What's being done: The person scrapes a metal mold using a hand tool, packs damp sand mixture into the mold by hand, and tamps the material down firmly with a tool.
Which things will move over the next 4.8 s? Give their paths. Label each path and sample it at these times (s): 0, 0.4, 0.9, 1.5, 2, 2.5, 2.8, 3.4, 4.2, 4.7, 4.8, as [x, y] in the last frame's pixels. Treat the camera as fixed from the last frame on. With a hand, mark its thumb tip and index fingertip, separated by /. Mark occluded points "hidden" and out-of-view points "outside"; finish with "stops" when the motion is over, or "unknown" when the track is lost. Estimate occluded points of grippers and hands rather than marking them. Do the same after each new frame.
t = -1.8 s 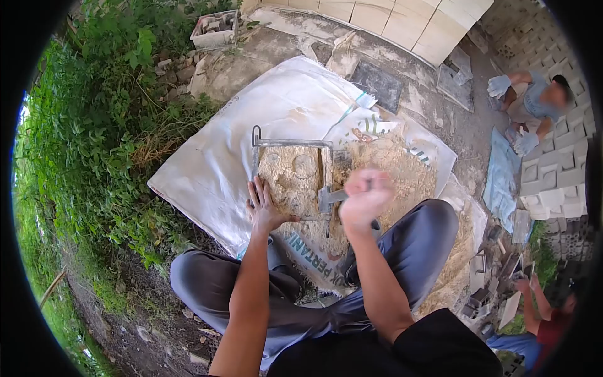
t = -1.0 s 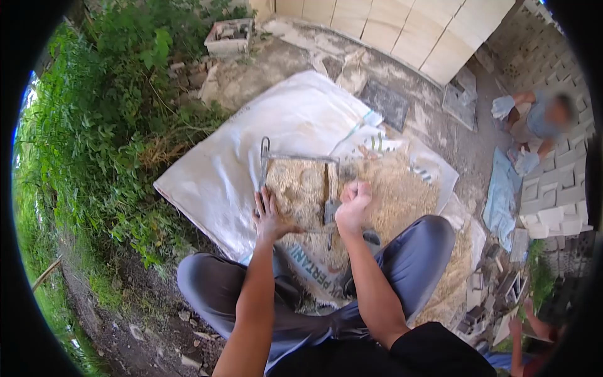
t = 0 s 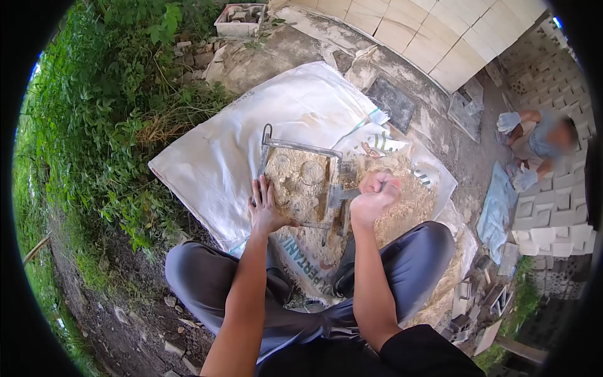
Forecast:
T-shaped metal tamping tool: [354, 193] [343, 200] [340, 208] [325, 213] [326, 230] [306, 234] [325, 224] [303, 230] [292, 227] [269, 223] [267, 222]
right hand: [395, 170]/[382, 191] [388, 178]/[376, 196] [381, 183]/[370, 200] [370, 179]/[352, 203] [363, 195]/[355, 222] [346, 201]/[338, 225] [374, 193]/[359, 221] [338, 202]/[332, 225] [316, 196]/[311, 219] [288, 184]/[286, 211] [286, 187]/[282, 212]

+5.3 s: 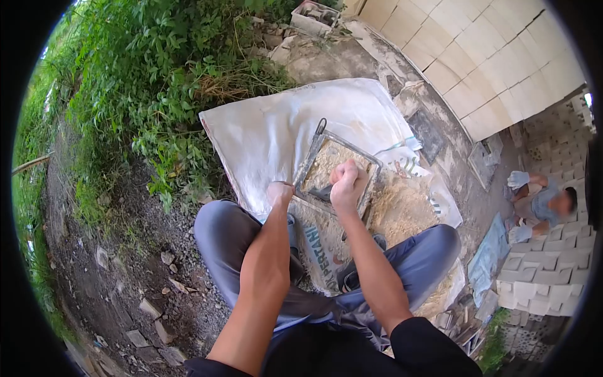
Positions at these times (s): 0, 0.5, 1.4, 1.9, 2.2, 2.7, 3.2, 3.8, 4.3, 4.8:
T-shaped metal tamping tool: [332, 187] [340, 183] [345, 192] [373, 200] [379, 204] [383, 209] [380, 205] [348, 199] [348, 185] [379, 169]
right hand: [350, 163]/[343, 182] [362, 156]/[349, 180] [372, 169]/[361, 190] [401, 177]/[385, 199] [406, 183]/[392, 204] [417, 186]/[402, 207] [402, 183]/[390, 203] [367, 181]/[359, 201] [357, 158]/[347, 182] [394, 123]/[396, 155]

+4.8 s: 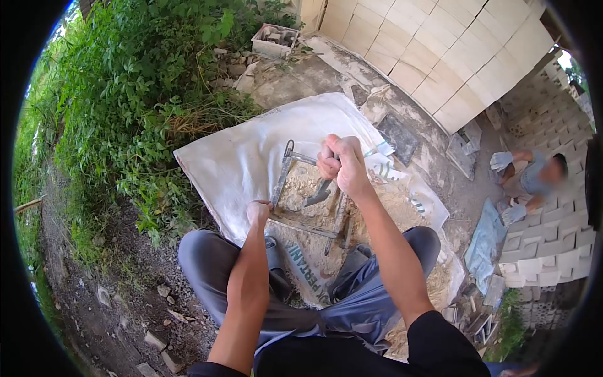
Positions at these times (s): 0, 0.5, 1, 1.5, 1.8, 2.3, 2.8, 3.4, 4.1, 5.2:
T-shaped metal tamping tool: [324, 185] [328, 194] [333, 195] [336, 190] [330, 184] [323, 186] [324, 173] [335, 172] [342, 166] [321, 170]
left hand: [270, 204]/[268, 204] [268, 202]/[268, 201] [276, 209]/[270, 202] [274, 209]/[269, 203] [275, 205]/[269, 198] [329, 182]/[325, 172] [316, 179]/[319, 172] [293, 219]/[293, 193] [279, 220]/[284, 196] [289, 214]/[278, 187]
right hand: [331, 139]/[340, 168] [345, 159]/[340, 181] [350, 161]/[346, 182] [338, 163]/[333, 172] [328, 162]/[328, 167] [384, 155]/[346, 140] [320, 174]/[333, 158] [341, 152]/[340, 148] [353, 142]/[346, 148] [323, 147]/[317, 154]

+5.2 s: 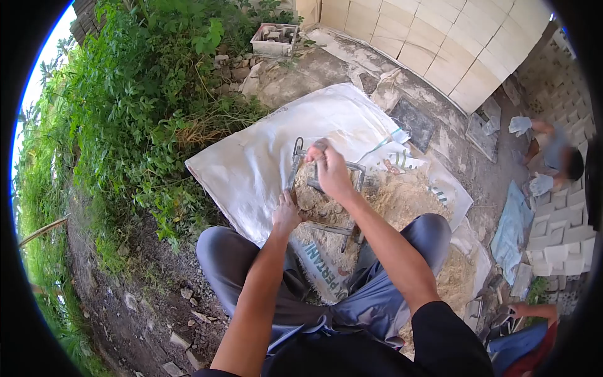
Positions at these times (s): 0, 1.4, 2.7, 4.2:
T-shaped metal tamping tool: [318, 170] [345, 166] [325, 160] [316, 169]
right hand: [316, 145]/[312, 152] [352, 140]/[345, 144] [324, 138]/[319, 146] [315, 152]/[313, 161]

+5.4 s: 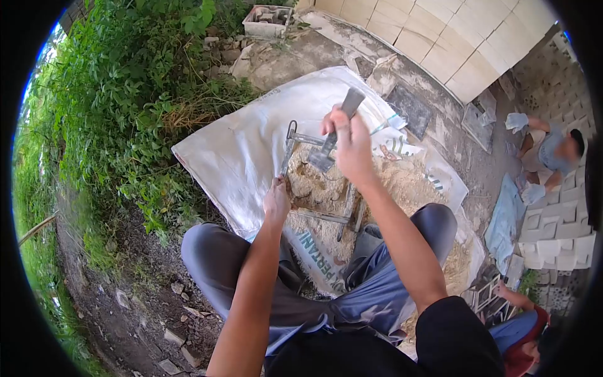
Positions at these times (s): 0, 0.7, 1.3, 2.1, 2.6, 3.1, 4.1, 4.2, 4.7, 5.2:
T-shaped metal tamping tool: [335, 132] [323, 143] [342, 123] [337, 144] [391, 117] [402, 108] [331, 149] [335, 142] [314, 148] [304, 160]
left hand: [291, 206]/[279, 174] [291, 205]/[278, 174] [294, 208]/[280, 176] [290, 181]/[288, 162] [305, 179]/[301, 163] [323, 174]/[331, 154] [297, 216]/[286, 177] [297, 217]/[286, 176] [298, 215]/[272, 183] [298, 215]/[273, 184]
right hand: [334, 120]/[324, 129] [320, 131]/[316, 138] [340, 111]/[331, 117] [336, 132]/[331, 136] [389, 113]/[383, 114] [403, 107]/[396, 107] [351, 113]/[342, 119] [364, 97]/[351, 114] [330, 103]/[329, 136] [317, 123]/[317, 151]

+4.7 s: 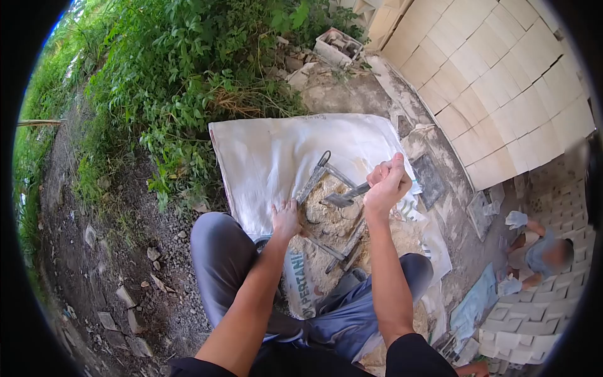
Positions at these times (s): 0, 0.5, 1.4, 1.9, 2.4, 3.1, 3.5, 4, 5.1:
T-shaped metal tamping tool: [361, 189] [344, 194] [352, 193] [375, 197] [372, 193] [374, 193] [373, 196] [367, 190] [362, 182]
left hand: [304, 237]/[292, 199] [304, 237]/[292, 200] [306, 235]/[293, 197] [304, 238]/[291, 200] [305, 238]/[295, 195] [303, 234]/[309, 194] stops
right hand: [389, 159]/[377, 185] [368, 169]/[358, 191] [369, 163]/[360, 186] [399, 163]/[386, 187] [381, 162]/[369, 183] [383, 158]/[380, 180] [395, 161]/[379, 184] [387, 164]/[376, 173] [368, 164]/[371, 158]

